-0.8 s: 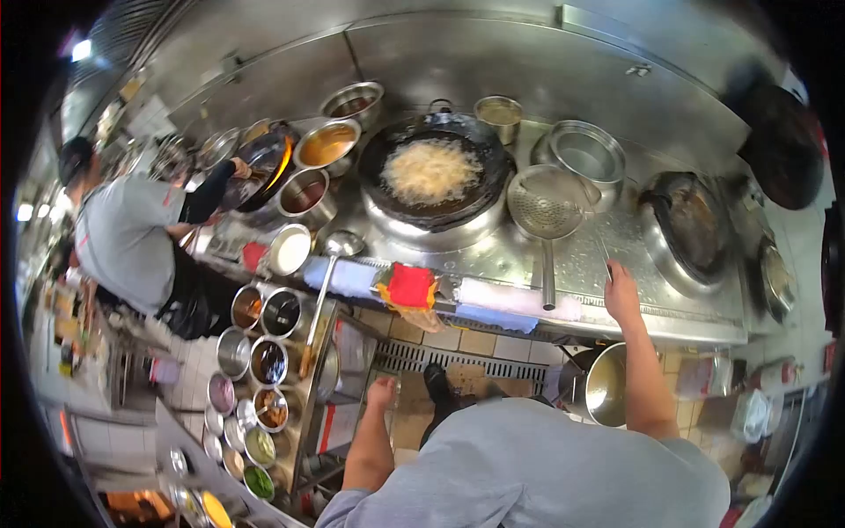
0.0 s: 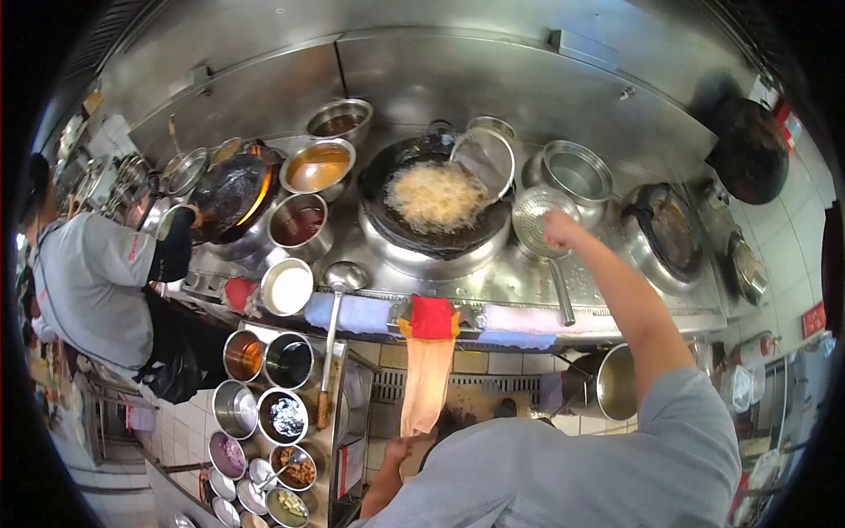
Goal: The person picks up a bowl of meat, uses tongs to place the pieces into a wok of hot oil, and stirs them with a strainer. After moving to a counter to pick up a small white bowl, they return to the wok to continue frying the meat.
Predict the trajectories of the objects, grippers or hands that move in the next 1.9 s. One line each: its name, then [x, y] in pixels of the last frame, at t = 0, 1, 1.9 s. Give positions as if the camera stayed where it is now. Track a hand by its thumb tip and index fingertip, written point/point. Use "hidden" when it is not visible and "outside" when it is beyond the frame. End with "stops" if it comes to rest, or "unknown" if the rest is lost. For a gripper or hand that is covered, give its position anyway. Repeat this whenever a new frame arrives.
wire mesh strainer with long handle: [486, 166] [479, 177] [455, 183]
left hand: [411, 440]/[408, 442] [422, 464]/[417, 462] [479, 503]/[471, 502]
right hand: [546, 229]/[538, 225] [543, 237]/[534, 230] [522, 242]/[512, 230]

